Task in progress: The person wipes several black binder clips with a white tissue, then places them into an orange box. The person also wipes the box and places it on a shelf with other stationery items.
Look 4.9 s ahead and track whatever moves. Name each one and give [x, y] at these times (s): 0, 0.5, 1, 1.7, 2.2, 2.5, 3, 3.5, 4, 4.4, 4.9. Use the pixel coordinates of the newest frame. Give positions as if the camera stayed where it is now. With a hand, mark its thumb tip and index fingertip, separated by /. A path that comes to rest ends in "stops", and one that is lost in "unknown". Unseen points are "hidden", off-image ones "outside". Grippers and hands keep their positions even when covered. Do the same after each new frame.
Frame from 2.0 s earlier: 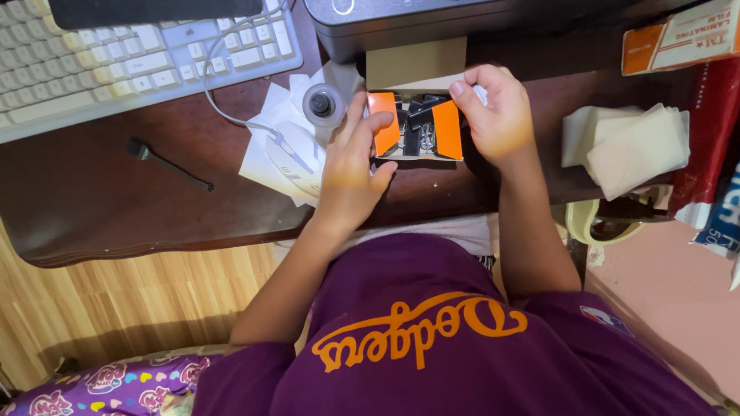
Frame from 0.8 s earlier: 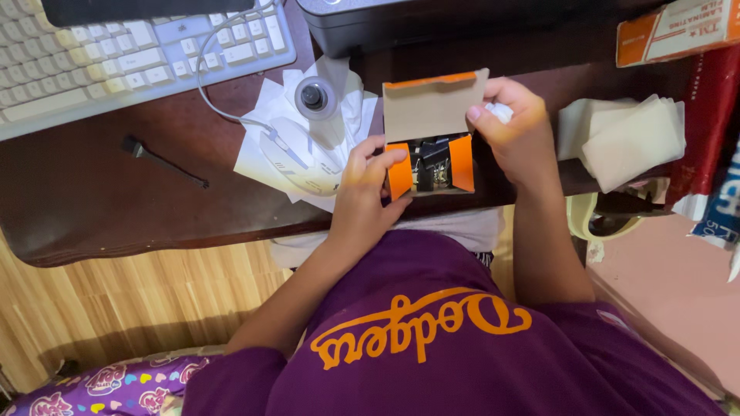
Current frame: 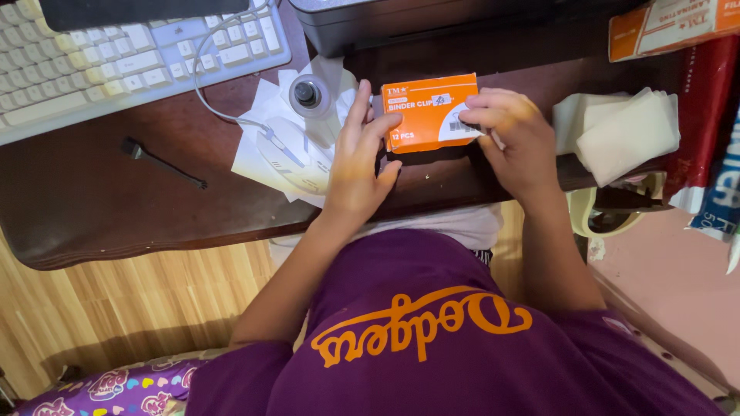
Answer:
orange binder clip box: [430, 113] [424, 113] [422, 112] [427, 113] [431, 117] [429, 131] [431, 125] [431, 122] [428, 122] [429, 122] [431, 128]
crumpled white tissue: hidden hidden hidden hidden hidden [486, 111] [484, 99] [457, 84] [417, 97] [406, 113] [402, 148]
left hand: [397, 166]/[395, 116] [398, 154]/[388, 110] [402, 155]/[391, 115] [400, 152]/[393, 121] [410, 158]/[396, 134] [421, 171]/[384, 113] [430, 184]/[395, 101] [453, 166]/[383, 103] [444, 161]/[399, 139] [445, 161]/[395, 139] [440, 148]/[391, 138]
right hand: [478, 132]/[469, 115] [469, 128]/[463, 119] [462, 123]/[460, 109] [455, 137]/[464, 121] [492, 113]/[481, 112] [466, 130]/[493, 119] [468, 101]/[479, 91] [460, 92]/[464, 85] [425, 115]/[414, 107] [410, 136]/[403, 125] [413, 177]/[398, 162]

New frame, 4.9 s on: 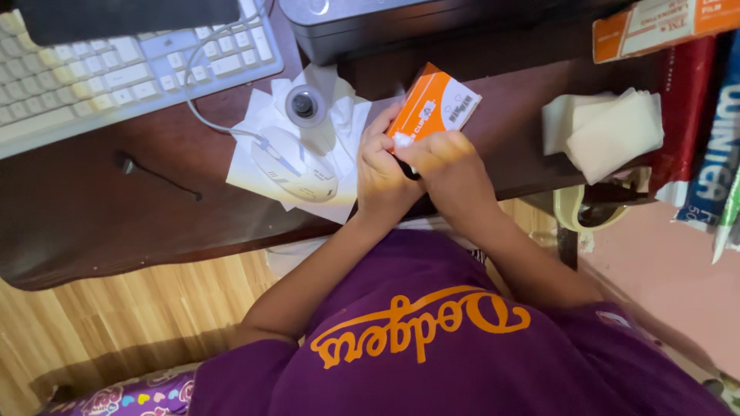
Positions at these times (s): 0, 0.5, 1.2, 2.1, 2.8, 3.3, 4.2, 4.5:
orange binder clip box: [432, 118] [431, 122] [427, 137] outside outside outside outside outside
crumpled white tissue: [402, 141] [459, 134] hidden [432, 108] stops
left hand: [441, 138]/[393, 129] [446, 165]/[400, 135] [436, 190]/[386, 158] [660, 207]/[723, 99] outside outside outside outside
right hand: [415, 169]/[400, 154] [466, 130]/[450, 121] [470, 94]/[456, 74] outside unknown

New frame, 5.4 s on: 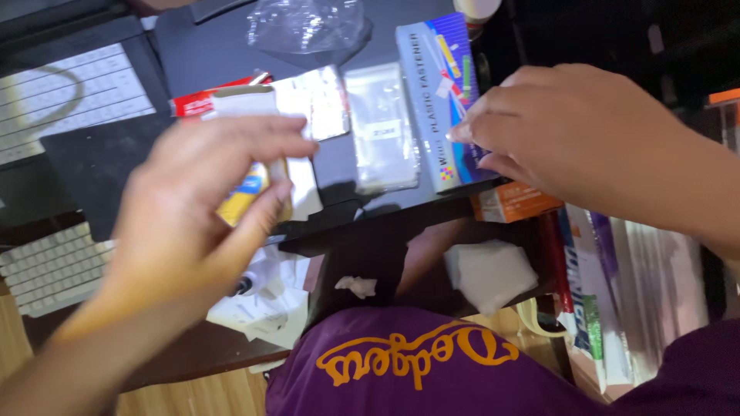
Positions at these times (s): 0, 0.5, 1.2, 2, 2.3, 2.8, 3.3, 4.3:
pack of small clear plastic bags: [382, 127] [382, 127] [404, 147] [408, 152] [514, 112] [637, 109] [616, 85] hidden
left hand: [287, 191]/[306, 155] [381, 274]/[385, 228] [408, 259]/[403, 210] [404, 264]/[406, 219] [456, 264]/[476, 227] [571, 204]/[589, 160] [576, 189]/[581, 145] [572, 207]/[594, 158]
right hand: [484, 167]/[472, 132] [420, 154]/[394, 94] [411, 149]/[396, 88] [425, 131]/[396, 105] [569, 78]/[536, 74] [702, 78]/[694, 77] [658, 70]/[659, 64] [602, 116]/[574, 101]

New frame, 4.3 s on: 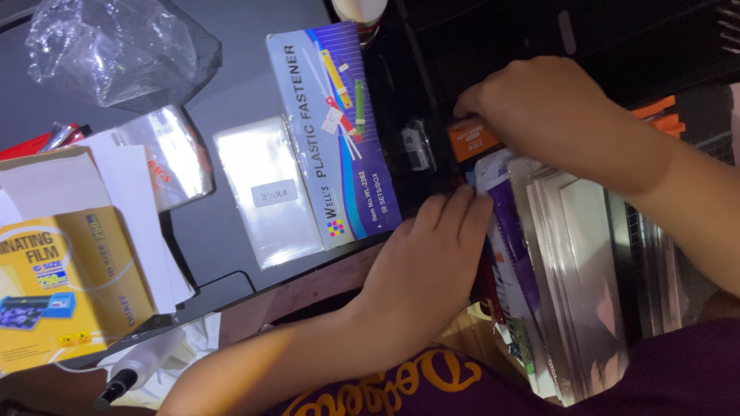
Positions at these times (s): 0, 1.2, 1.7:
left hand: [459, 259]/[477, 196] [266, 360]/[261, 304] [264, 354]/[259, 298]
right hand: [499, 121]/[465, 102] [265, 228]/[212, 158] [246, 210]/[235, 153]

